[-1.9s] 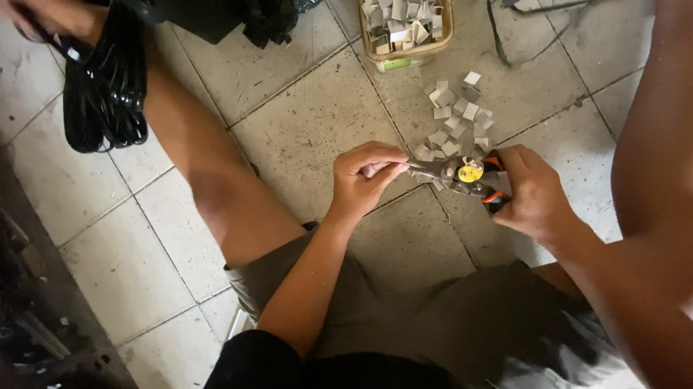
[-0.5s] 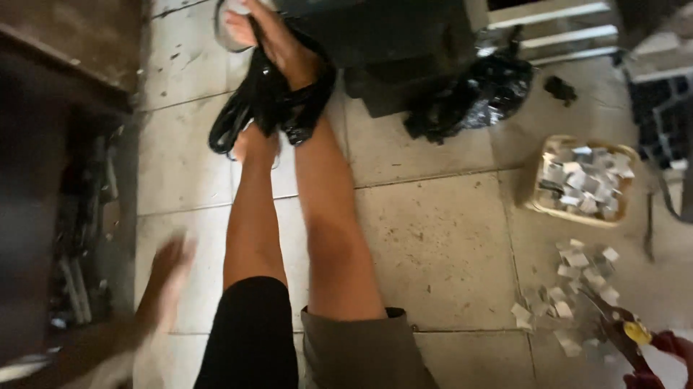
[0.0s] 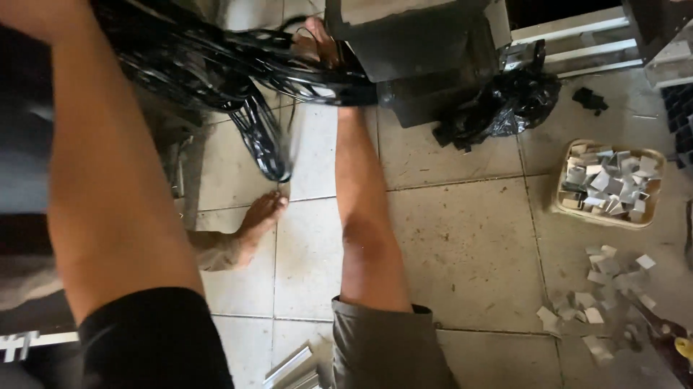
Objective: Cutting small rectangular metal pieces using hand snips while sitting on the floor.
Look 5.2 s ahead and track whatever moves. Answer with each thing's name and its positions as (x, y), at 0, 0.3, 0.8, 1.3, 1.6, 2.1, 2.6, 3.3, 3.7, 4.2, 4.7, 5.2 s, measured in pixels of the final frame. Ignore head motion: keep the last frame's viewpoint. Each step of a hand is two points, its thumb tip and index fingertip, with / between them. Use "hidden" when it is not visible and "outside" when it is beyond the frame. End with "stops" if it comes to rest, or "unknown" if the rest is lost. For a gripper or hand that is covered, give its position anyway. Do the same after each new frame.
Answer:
orange and black hand snips: (674, 344) (654, 343) (634, 341) (664, 346) (683, 384) outside (689, 363) (615, 355) (598, 356) (626, 356) outside outside
bundle of glossy black strips: (301, 77) (284, 70) (310, 84) (310, 84) (310, 84) hidden hidden hidden hidden hidden hidden hidden
small metal angle piece: hidden hidden hidden hidden hidden hidden (604, 273) (556, 302) (555, 311) (561, 307) hidden hidden
right hand: (324, 48)/(309, 24) (332, 69)/(333, 78) (464, 170)/(479, 155) outside outside outside outside outside/(667, 358) outside/(640, 359) outside/(689, 383) outside outside

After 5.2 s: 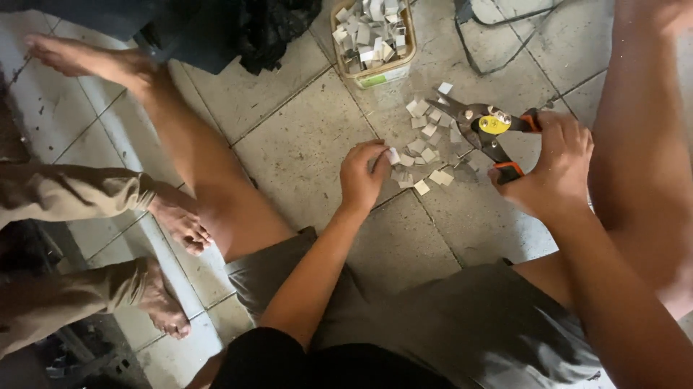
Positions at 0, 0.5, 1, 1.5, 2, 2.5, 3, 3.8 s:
orange and black hand snips: (487, 129) (438, 180) (441, 186) (440, 182) (456, 147) (446, 102) (451, 134) (476, 170)
small metal angle piece: (392, 156) (373, 178) (370, 183) (373, 182) (355, 68) hidden hidden hidden
left hand: (388, 155)/(386, 149) (379, 183)/(374, 156) (375, 189)/(364, 160) (376, 188)/(363, 159) (356, 85)/(349, 76) (399, 155)/(389, 134) (372, 143)/(378, 139) (386, 121)/(391, 115)
right hand: (500, 167)/(530, 118) (472, 213)/(471, 153) (485, 205)/(472, 170) (481, 201)/(472, 158) (488, 179)/(495, 142) (471, 155)/(511, 94) (468, 177)/(496, 125) (459, 221)/(493, 157)

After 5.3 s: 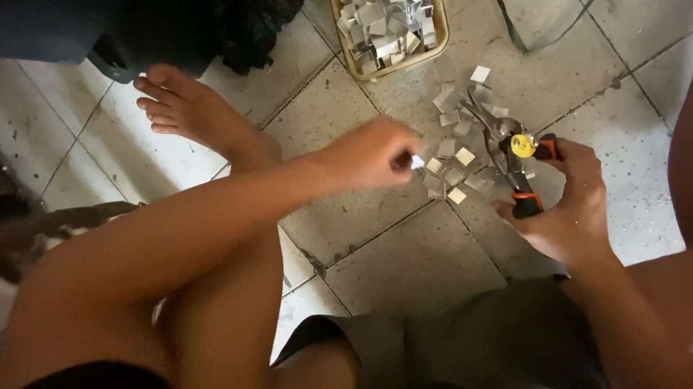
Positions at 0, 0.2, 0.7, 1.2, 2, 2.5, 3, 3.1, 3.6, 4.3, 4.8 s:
orange and black hand snips: (511, 151) (506, 175) (481, 191) (492, 200) (572, 140) (537, 144) (486, 173) (487, 176) (484, 184) (471, 170) (466, 176)
small metal angle piece: (416, 162) (407, 167) (432, 175) (441, 196) hidden hidden hidden hidden hidden hidden hidden
small metal angle piece: hidden hidden hidden hidden hidden hidden (428, 140) (432, 143) (423, 154) (423, 134) (430, 148)
left hand: (404, 170)/(406, 165) (395, 179)/(400, 164) (415, 185)/(418, 174) (430, 191)/(437, 180) (396, 122)/(407, 107) (411, 164)/(412, 153) (420, 155)/(414, 118) (423, 155)/(416, 114) (415, 160)/(410, 134) (415, 149)/(419, 109) (423, 150)/(435, 107)
right hand: (503, 206)/(544, 143) (499, 219)/(531, 151) (489, 227)/(517, 154) (493, 219)/(517, 151) (538, 181)/(587, 137) (528, 195)/(569, 142) (497, 214)/(522, 144) (496, 214)/(519, 145) (510, 209)/(519, 158) (500, 209)/(496, 167) (483, 208)/(490, 174)

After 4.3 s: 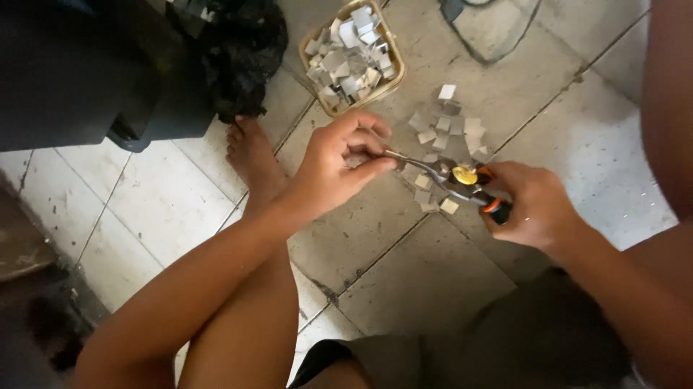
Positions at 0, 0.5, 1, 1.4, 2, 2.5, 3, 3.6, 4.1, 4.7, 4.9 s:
orange and black hand snips: (459, 179) (455, 185) (459, 181) (463, 196) (473, 195) (479, 189) (478, 188) (503, 160) (480, 185) (584, 115) (555, 117)
small metal angle piece: (396, 156) (406, 167) (405, 159) (410, 180) (412, 180) (410, 183) (411, 180) (390, 160) (408, 173) hidden hidden
left hand: (392, 170)/(387, 134) (401, 169)/(404, 130) (397, 165)/(395, 128) (406, 180)/(392, 144) (403, 181)/(384, 158) (402, 182)/(381, 171) (404, 177)/(382, 167) (387, 173)/(375, 158) (405, 180)/(394, 164) (419, 98)/(421, 97) (453, 92)/(453, 95)
right hand: (494, 213)/(483, 174) (478, 215)/(478, 181) (471, 207)/(485, 155) (475, 221)/(494, 148) (486, 205)/(508, 152) (496, 182)/(509, 148) (488, 188)/(499, 157) (495, 197)/(517, 157) (499, 194)/(506, 164) (536, 174)/(559, 144) (519, 174)/(546, 140)

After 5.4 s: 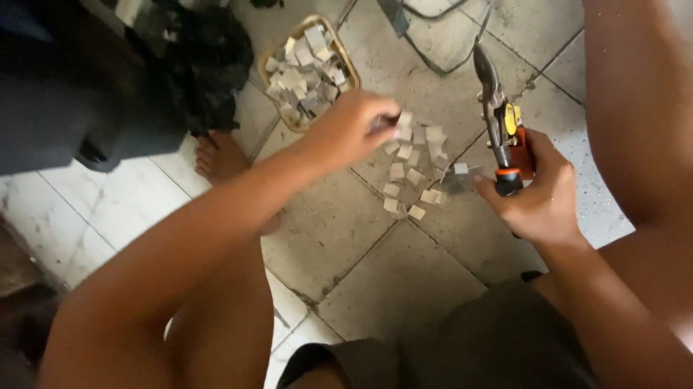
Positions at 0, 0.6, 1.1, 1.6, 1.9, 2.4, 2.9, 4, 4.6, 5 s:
orange and black hand snips: (502, 124) (483, 135) (436, 186) (438, 188) (442, 190) (463, 183) (474, 112) (434, 163) (446, 144) (449, 57)
small metal angle piece: (403, 122) (367, 182) (346, 175) (347, 180) (355, 183) (357, 193) hidden hidden hidden hidden
small metal angle piece: hidden hidden hidden hidden hidden hidden hidden (296, 206) (287, 224) hidden
left hand: (398, 130)/(395, 128) (360, 192)/(356, 187) (351, 186)/(355, 172) (349, 188)/(349, 180) (350, 189)/(347, 187) (351, 198)/(339, 198) (286, 86)/(268, 53) (303, 213)/(266, 199) (285, 225)/(257, 218) (277, 108)/(269, 92)
right hand: (481, 179)/(513, 136) (477, 191)/(501, 144) (462, 226)/(464, 168) (464, 225)/(467, 169) (468, 225)/(467, 169) (501, 198)/(518, 161) (504, 167)/(515, 107) (471, 197)/(466, 119) (494, 144)/(497, 104) (522, 80)/(511, 3)

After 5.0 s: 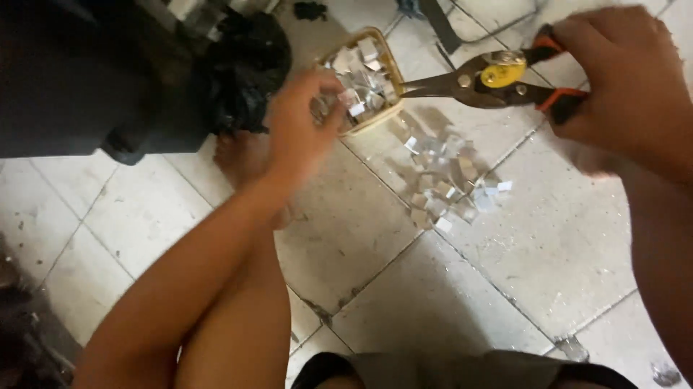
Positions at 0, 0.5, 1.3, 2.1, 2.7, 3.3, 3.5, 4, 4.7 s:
orange and black hand snips: (496, 81) (473, 87) (465, 108) (481, 105) (478, 110) (505, 144) (501, 148) (483, 116) (511, 103)
small metal angle piece: hidden hidden hidden (391, 180) (396, 177) (396, 174) (396, 173) (413, 161) (416, 116)
left hand: (344, 106)/(342, 89) (404, 140)/(403, 132) (392, 152)/(391, 144) (406, 204)/(401, 189) (397, 186)/(403, 188) (404, 187)/(404, 179) (405, 189)/(400, 180) (424, 170)/(416, 163) (416, 128)/(413, 94)
right hand: (561, 103)/(556, 37) (545, 121)/(542, 50) (530, 130)/(527, 69) (550, 132)/(538, 61) (540, 132)/(530, 56) (540, 159)/(529, 94) (543, 154)/(528, 87) (541, 144)/(536, 81) (562, 134)/(561, 60)

